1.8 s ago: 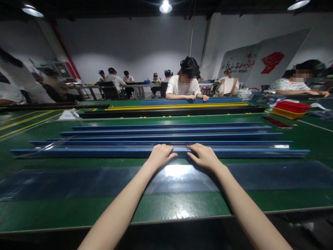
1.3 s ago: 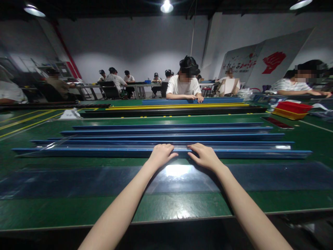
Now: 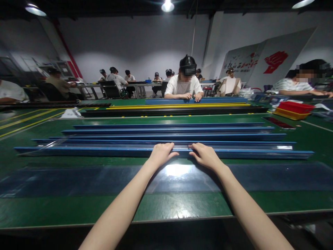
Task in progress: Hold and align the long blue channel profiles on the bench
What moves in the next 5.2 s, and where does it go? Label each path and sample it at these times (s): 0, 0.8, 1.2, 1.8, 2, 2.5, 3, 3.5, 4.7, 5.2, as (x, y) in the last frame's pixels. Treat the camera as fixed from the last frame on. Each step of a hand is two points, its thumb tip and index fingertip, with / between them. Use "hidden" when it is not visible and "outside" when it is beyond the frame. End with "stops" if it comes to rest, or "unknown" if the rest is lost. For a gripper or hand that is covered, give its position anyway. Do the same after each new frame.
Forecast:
long blue channel profile with clear film: (164, 149) (164, 149) (162, 148) (170, 149) (171, 149) (171, 149) (175, 148) (180, 148) (178, 148) (186, 148)
right hand: (191, 152)/(189, 149) (185, 152)/(187, 153) (186, 152)/(189, 153) (193, 151)/(196, 154) (194, 151)/(197, 153) (186, 152)/(190, 152) (192, 150)/(197, 153) (194, 151)/(196, 152) (189, 150)/(191, 152) (196, 150)/(199, 154)

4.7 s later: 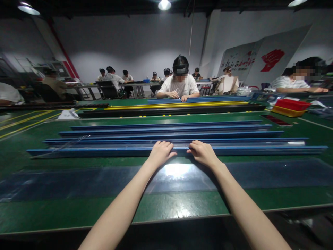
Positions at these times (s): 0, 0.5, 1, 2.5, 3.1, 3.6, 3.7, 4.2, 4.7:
long blue channel profile with clear film: (177, 147) (185, 147) (187, 147) stops
right hand: (188, 150)/(190, 152) (196, 149)/(199, 153) (196, 150)/(199, 153) (191, 152)/(190, 149) stops

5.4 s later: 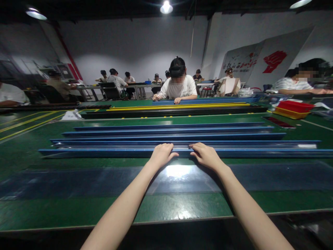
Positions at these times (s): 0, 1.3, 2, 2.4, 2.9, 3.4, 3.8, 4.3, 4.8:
long blue channel profile with clear film: (189, 149) (190, 149) (190, 148) (195, 148) (198, 148) (199, 148) (199, 148) (205, 147) (209, 148)
right hand: (193, 153)/(189, 149) (185, 153)/(188, 153) (185, 152)/(189, 154) (191, 151)/(195, 154) (191, 152)/(195, 153) (184, 151)/(189, 152) (185, 150)/(190, 152) (191, 150)/(196, 151) (197, 151)/(200, 152)

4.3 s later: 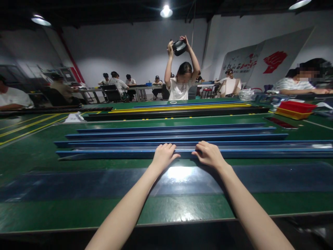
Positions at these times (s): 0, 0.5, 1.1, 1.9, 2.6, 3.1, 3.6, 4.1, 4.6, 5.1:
long blue channel profile with clear film: (207, 149) (211, 150) (211, 150) (215, 149) stops
right hand: (193, 151)/(198, 153) (198, 152)/(202, 153) (189, 153)/(193, 153) (195, 152)/(198, 152) (193, 153)/(194, 153) (193, 153)/(192, 152) (193, 153)/(190, 149) stops

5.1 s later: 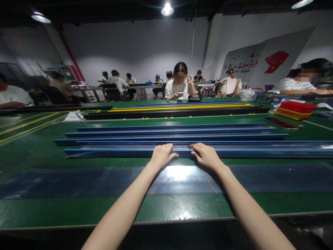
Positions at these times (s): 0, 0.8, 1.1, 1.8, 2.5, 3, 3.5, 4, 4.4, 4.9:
long blue channel profile with clear film: (215, 149) (215, 149) (215, 149) (217, 148) (225, 148) (225, 148) (227, 148) (235, 148) stops
right hand: (193, 152)/(189, 149) (189, 153)/(190, 152) (187, 151)/(188, 153) (190, 150)/(191, 152) (199, 150)/(201, 152) (187, 151)/(192, 151) (191, 150)/(196, 151) (199, 150)/(204, 151) (192, 151)/(197, 152) (191, 150)/(196, 152)

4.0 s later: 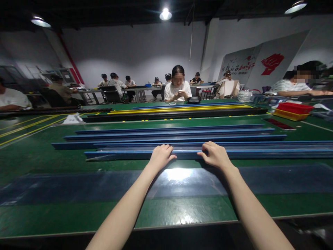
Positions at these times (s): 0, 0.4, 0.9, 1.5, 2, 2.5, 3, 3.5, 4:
long blue channel profile with clear film: (235, 150) (235, 150) (235, 150) (241, 150) stops
right hand: (199, 152)/(204, 153) (192, 153)/(197, 154) (191, 152)/(197, 153) (195, 153)/(199, 153) (191, 155)/(192, 152) stops

